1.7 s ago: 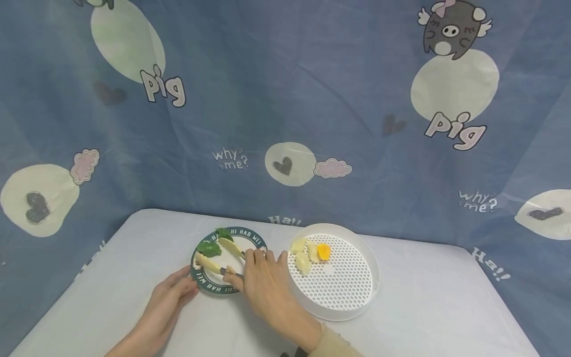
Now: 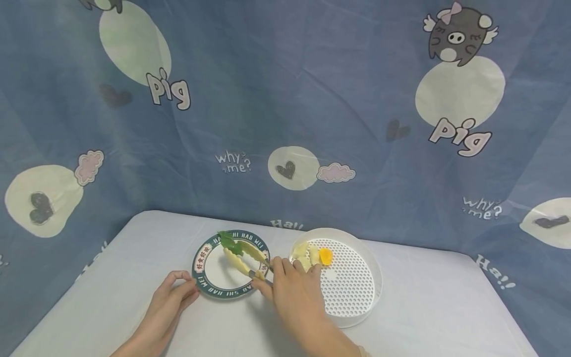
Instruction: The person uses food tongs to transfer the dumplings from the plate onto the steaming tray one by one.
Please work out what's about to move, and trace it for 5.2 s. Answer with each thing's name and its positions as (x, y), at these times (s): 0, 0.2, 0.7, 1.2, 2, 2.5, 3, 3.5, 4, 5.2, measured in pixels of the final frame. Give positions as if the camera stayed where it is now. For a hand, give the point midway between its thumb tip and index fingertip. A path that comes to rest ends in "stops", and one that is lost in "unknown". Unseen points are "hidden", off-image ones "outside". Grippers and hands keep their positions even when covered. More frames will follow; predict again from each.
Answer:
yellow-tipped food tongs: (260, 270) (276, 265) (305, 262) (331, 259) (359, 258) (363, 259) (363, 259) (357, 260) (332, 258) (261, 259)
green dumpling: (234, 247) (247, 242) (275, 236) (304, 232) (332, 229) (336, 230) (339, 231) (347, 258) stops
right hand: (257, 273) (271, 273) (298, 268) (324, 266) (352, 265) (356, 265) (358, 266) (349, 265) (326, 264) (258, 263)

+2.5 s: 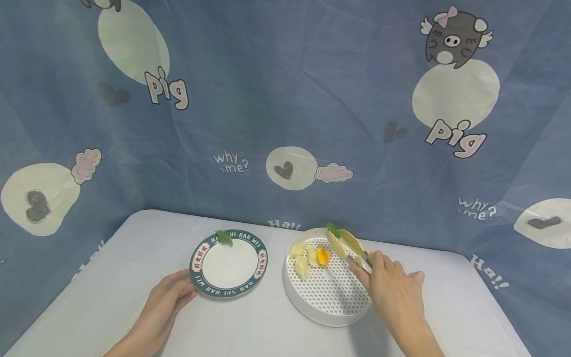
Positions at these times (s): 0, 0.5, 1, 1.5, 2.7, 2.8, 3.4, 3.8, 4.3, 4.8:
yellow-tipped food tongs: (360, 259) (360, 258) (354, 260) (329, 258) (259, 259) (256, 258) (246, 255) (246, 256) (247, 255) (251, 257)
green dumpling: (334, 230) (336, 230) (344, 258) stops
right hand: (353, 265) (355, 265) (346, 264) (323, 264) (256, 262) (253, 262) (240, 257) (240, 257) (241, 257) (247, 260)

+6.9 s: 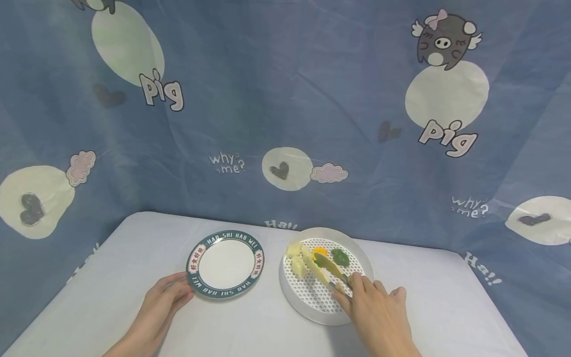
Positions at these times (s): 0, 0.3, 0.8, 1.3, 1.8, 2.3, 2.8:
yellow-tipped food tongs: (339, 283) (342, 282) (329, 282) (294, 278) (258, 279) (248, 283) (251, 288)
green dumpling: (319, 261) (317, 275) stops
right hand: (334, 291) (337, 289) (323, 288) (289, 282) (254, 282) (245, 286) (247, 293)

